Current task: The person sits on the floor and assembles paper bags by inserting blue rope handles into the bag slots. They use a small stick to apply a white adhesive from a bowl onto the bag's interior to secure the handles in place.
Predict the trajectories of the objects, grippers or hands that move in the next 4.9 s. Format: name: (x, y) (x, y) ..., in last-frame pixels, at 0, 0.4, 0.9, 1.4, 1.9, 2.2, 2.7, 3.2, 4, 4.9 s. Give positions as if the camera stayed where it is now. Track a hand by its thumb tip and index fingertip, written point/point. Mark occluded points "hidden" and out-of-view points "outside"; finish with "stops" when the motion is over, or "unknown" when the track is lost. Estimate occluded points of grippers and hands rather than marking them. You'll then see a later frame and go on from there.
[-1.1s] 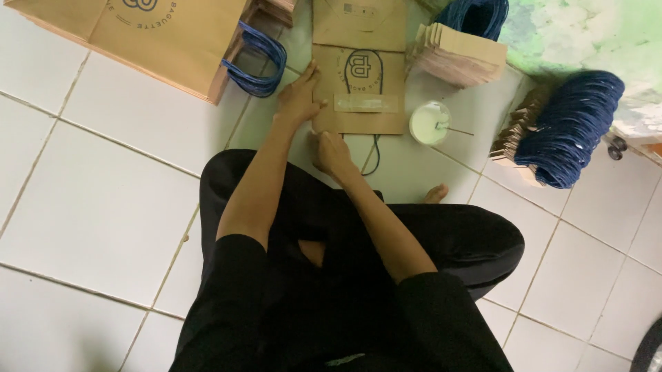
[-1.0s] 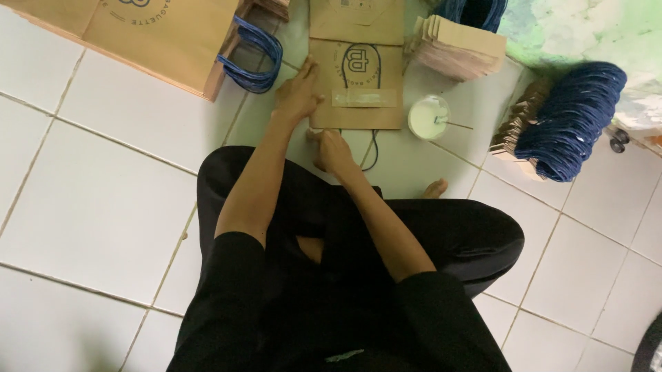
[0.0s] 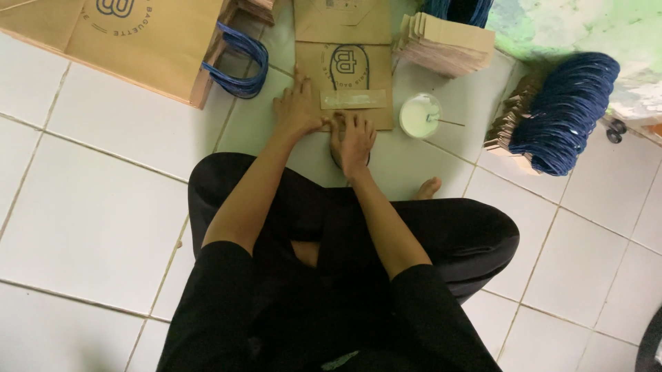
left hand: (330, 122)/(308, 80) (324, 120)/(305, 79) (340, 135)/(318, 85) (341, 122)/(325, 91) (334, 119)/(318, 80) (324, 116)/(311, 71) (347, 133)/(364, 121) (358, 134)/(371, 124) (361, 136)/(373, 127) (358, 134)/(362, 128)
right hand: (330, 119)/(337, 115) (357, 120)/(367, 106) (366, 122)/(376, 117) (341, 120)/(376, 114) (346, 119)/(376, 111) (365, 122)/(374, 109) (379, 122)/(381, 104) (371, 104)/(379, 67) (386, 94)/(383, 84) (391, 114)/(386, 97)

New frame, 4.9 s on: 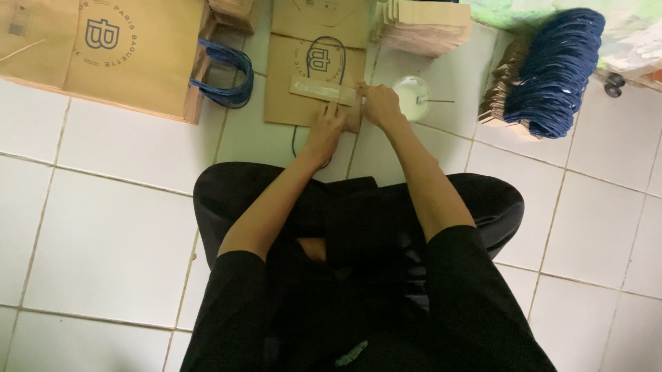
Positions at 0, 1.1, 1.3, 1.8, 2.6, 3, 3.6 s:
left hand: (340, 127)/(342, 120) (335, 125)/(341, 111) (327, 115)/(334, 109) (324, 112)/(316, 100) (325, 111)/(317, 104) (323, 113)/(317, 107) (319, 114)/(312, 108)
right hand: (369, 102)/(361, 86) (372, 140)/(356, 125) (368, 141)/(355, 130) (346, 121)/(337, 109) (342, 125)/(342, 106) (333, 134)/(330, 115) (330, 134)/(325, 114)

